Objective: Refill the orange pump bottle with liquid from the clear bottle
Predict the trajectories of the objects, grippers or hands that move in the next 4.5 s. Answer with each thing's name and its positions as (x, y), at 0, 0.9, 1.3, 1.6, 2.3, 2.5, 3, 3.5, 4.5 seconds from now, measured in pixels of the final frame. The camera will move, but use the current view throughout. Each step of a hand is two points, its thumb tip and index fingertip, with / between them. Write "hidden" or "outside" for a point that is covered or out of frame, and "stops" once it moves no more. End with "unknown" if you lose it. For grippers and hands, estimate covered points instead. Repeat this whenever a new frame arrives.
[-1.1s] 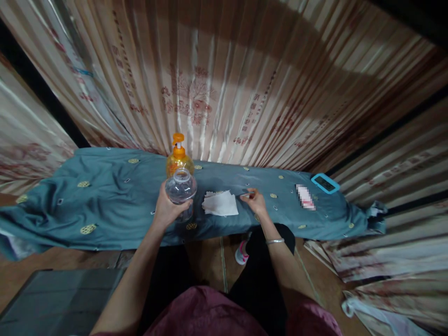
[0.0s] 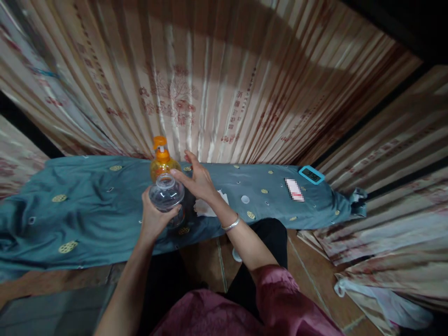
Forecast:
orange bottle: (165, 169) (197, 183) (213, 189) (215, 191) stops
orange pump head with tube: (162, 150) (203, 158) (221, 161) (225, 165) stops
left hand: (179, 205)/(155, 187) (181, 205)/(158, 186) (180, 212)/(146, 190) (190, 239)/(182, 225) (226, 187)/(216, 174) stops

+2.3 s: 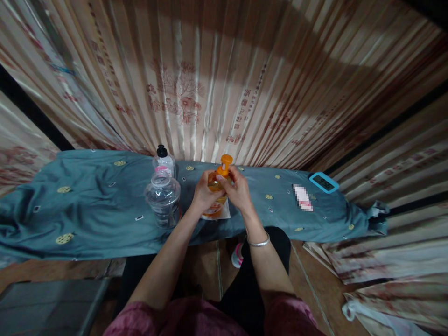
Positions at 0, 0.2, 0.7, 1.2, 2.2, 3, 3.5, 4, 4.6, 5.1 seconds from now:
orange pump head with tube: (225, 168) (223, 168) (225, 168) (224, 168) (223, 167) (224, 166) (242, 142) (273, 107) (279, 111) (283, 105)
right hand: (216, 176)/(219, 171) (218, 177)/(217, 173) (216, 177)/(220, 170) (213, 177)/(217, 170) (213, 176)/(217, 170) (212, 174)/(223, 170) (233, 148)/(236, 146) (265, 118)/(263, 114) (268, 120)/(271, 117) (274, 116)/(275, 116)

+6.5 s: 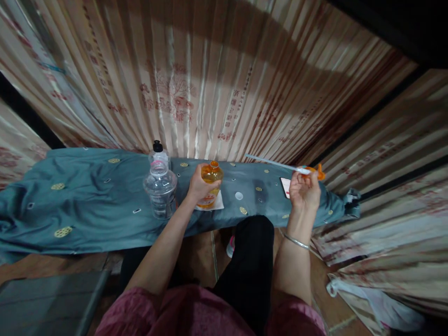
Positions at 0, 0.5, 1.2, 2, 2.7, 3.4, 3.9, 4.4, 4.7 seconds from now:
large clear bottle with orange and silver label: (161, 191) (161, 191) (161, 191) (161, 191) (161, 191) (162, 190) (164, 204) (212, 232) (230, 226)
orange pump head with tube: (307, 172) (317, 213) (267, 197) (263, 191) stops
left hand: (219, 181)/(209, 167) (219, 180)/(208, 165) (219, 181)/(208, 166) (219, 181)/(204, 159) (210, 206)/(191, 180) (178, 200)/(145, 181) (179, 213)/(163, 202) (222, 256)/(221, 232) (228, 253)/(220, 206)
right hand: (315, 169)/(311, 171) (325, 207)/(318, 206) (263, 194)/(262, 194) (263, 193)/(266, 191) (256, 209)/(259, 205) (189, 263)/(191, 260) (187, 257)/(189, 251) (235, 240)/(206, 241) (242, 241)/(222, 242)

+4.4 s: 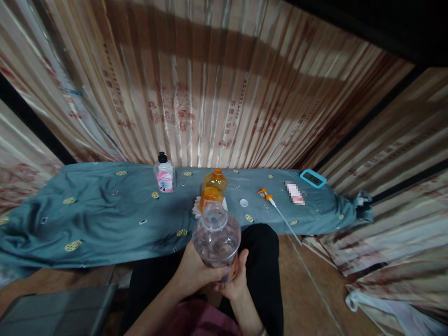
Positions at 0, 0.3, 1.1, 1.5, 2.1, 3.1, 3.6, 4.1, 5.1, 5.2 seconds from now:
large clear bottle with orange and silver label: (218, 242) (235, 235) (242, 215) (244, 217) (251, 220) stops
left hand: (229, 267)/(226, 241) (234, 264)/(225, 214) (221, 195)/(214, 177) (221, 196)/(215, 178) (225, 198)/(219, 178) (221, 194)/(216, 178) stops
right hand: (242, 249)/(212, 251) (249, 251)/(228, 251) (260, 229)/(246, 226) (262, 230)/(250, 228) (270, 234)/(260, 232) (274, 243)/(263, 233) (278, 249)/(268, 234) stops

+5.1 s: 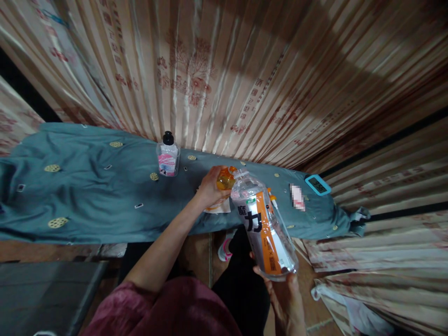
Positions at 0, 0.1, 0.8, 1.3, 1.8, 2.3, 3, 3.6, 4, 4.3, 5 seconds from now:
right hand: (288, 269)/(275, 245) (288, 270)/(276, 244) (284, 273)/(279, 246) (283, 274)/(277, 246) (281, 275)/(278, 247) (285, 274)/(277, 245) (283, 275)/(278, 246) (282, 276)/(277, 246) stops

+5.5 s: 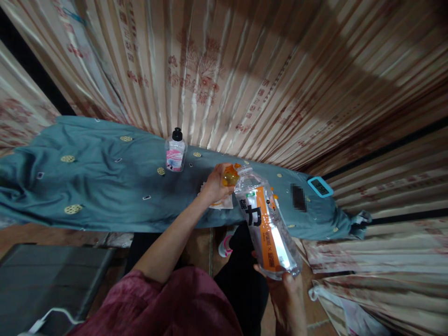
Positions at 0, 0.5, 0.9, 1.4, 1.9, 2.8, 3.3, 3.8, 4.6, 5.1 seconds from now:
right hand: (280, 270)/(280, 244) (281, 269)/(281, 242) (281, 269)/(280, 242) (283, 268)/(282, 241) (282, 268)/(281, 241) (282, 273)/(280, 247) (288, 274)/(281, 249) (287, 276)/(280, 246) (281, 283)/(275, 247) (281, 283)/(275, 246)

